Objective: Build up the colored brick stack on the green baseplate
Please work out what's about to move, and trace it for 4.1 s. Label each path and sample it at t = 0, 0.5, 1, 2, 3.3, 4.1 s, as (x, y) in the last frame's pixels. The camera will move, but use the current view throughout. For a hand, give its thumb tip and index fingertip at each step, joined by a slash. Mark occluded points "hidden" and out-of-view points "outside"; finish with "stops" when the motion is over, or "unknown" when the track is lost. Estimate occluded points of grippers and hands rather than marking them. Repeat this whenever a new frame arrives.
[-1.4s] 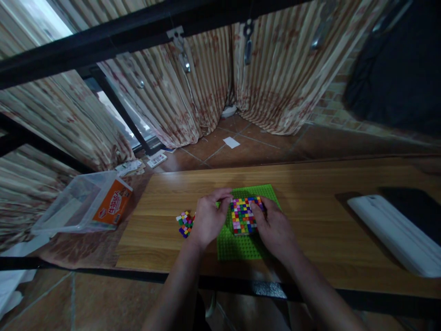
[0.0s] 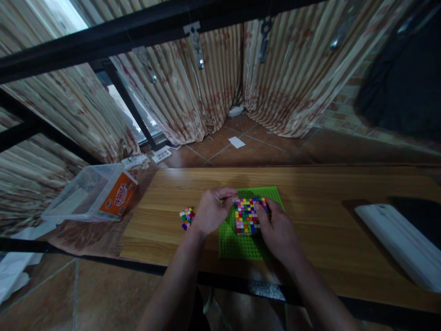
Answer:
right hand: (258, 203)/(259, 200) (257, 205)/(260, 202) (259, 205)/(264, 203) (258, 205)/(262, 202) (241, 215)/(236, 207) (241, 197)/(238, 196)

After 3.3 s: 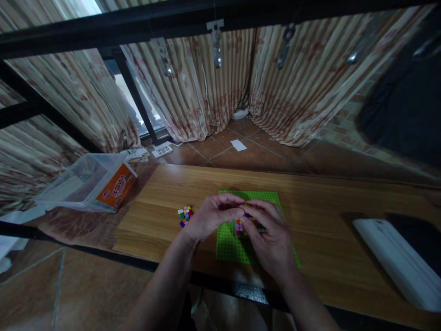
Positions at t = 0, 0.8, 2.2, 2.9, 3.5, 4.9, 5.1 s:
small white brick: hidden (202, 207) (202, 207) (210, 202) hidden (256, 201) (250, 200)
left hand: (247, 213)/(246, 205) (234, 210)/(242, 203) (194, 206)/(200, 206) (206, 203)/(210, 205) (241, 215)/(239, 216) (236, 210)/(234, 212) (235, 214)/(235, 212)
right hand: (243, 217)/(238, 209) (243, 200)/(239, 198) (261, 208)/(260, 202) (269, 207)/(266, 203) (241, 220)/(233, 213) (259, 202)/(254, 203) (253, 200)/(248, 201)

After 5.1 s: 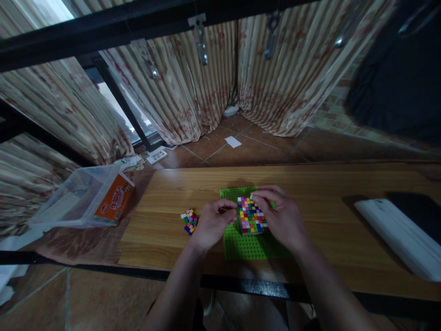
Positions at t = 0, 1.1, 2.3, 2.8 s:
left hand: (238, 211)/(239, 209) (237, 212)/(242, 207) (242, 207)/(240, 198) (248, 210)/(243, 203)
right hand: (255, 196)/(250, 197) (246, 197)/(241, 201) (244, 211)/(236, 205) (243, 213)/(239, 213)

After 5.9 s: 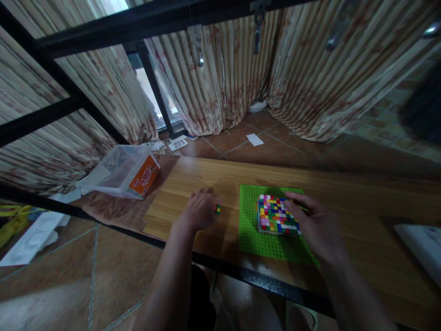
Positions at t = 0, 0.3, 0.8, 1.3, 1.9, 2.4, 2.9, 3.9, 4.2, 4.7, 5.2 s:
small yellow brick: (218, 209) (218, 209) (220, 202) (238, 190) (275, 194) (256, 190) (257, 194) (257, 201) (259, 195) (270, 191) (280, 188)
small green brick: hidden hidden hidden hidden (280, 195) (291, 190) (277, 197) (272, 197) hidden hidden hidden
left hand: (213, 214)/(219, 207) (213, 211)/(220, 208) (219, 204)/(222, 205) (238, 193)/(241, 191) (273, 199)/(275, 195) (257, 195)/(258, 187) (255, 204)/(261, 193) (253, 203)/(262, 194) (255, 195)/(259, 186) (267, 193)/(264, 184) (264, 192)/(260, 186)
right hand: (284, 200)/(283, 195) (284, 200)/(282, 195) (283, 200)/(281, 196) (289, 198)/(283, 193) (281, 201)/(274, 196) (291, 195)/(284, 193) (280, 197)/(273, 198) (277, 198)/(270, 195) (286, 195)/(282, 189) (273, 195)/(266, 193) (286, 192)/(278, 190)

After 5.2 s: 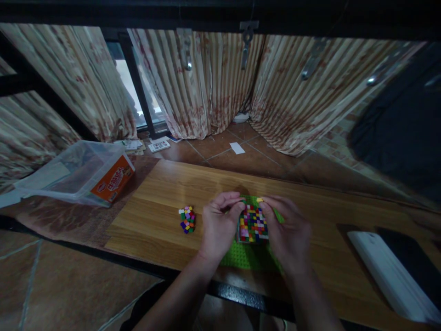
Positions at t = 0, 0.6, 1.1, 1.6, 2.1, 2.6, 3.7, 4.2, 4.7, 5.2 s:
small yellow brick: (260, 200) (258, 209) hidden hidden hidden hidden hidden hidden hidden hidden
small green brick: (243, 201) hidden hidden (243, 203) (253, 207) (261, 207) hidden hidden hidden hidden
small pink brick: hidden hidden hidden hidden (248, 216) (246, 206) (248, 206) hidden hidden hidden
left hand: (245, 203)/(241, 197) (237, 203)/(236, 196) (241, 205)/(240, 198) (243, 204)/(241, 197) (252, 206)/(249, 198) (246, 209)/(251, 201) (251, 207)/(254, 203) (251, 203)/(255, 210) (250, 204)/(253, 210) (204, 176)/(213, 180)
right hand: (265, 204)/(258, 202) (262, 207)/(254, 208) (261, 207)/(253, 209) (261, 207)/(255, 203) (260, 209)/(253, 206) (266, 208)/(259, 207) (260, 207)/(255, 203) (255, 202)/(250, 206) (255, 203)/(250, 208) (271, 200)/(265, 201)

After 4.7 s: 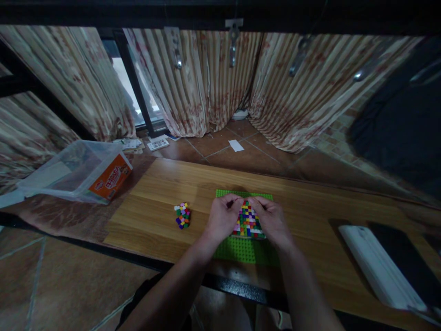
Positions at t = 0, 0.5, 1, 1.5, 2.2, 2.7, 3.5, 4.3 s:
left hand: (243, 200)/(246, 206) (198, 173)/(207, 177) (162, 173)/(165, 174) (168, 175)/(170, 174) (192, 175)/(190, 175) (200, 179)/(196, 177) (200, 180)/(196, 178) (182, 206)/(182, 209)
right hand: (248, 199)/(243, 204) (262, 196)/(258, 197) (185, 233)/(187, 227) (186, 230)/(183, 230) (272, 202)/(271, 203) (256, 202)/(255, 204) (252, 202)/(253, 202) (275, 207)/(276, 207)

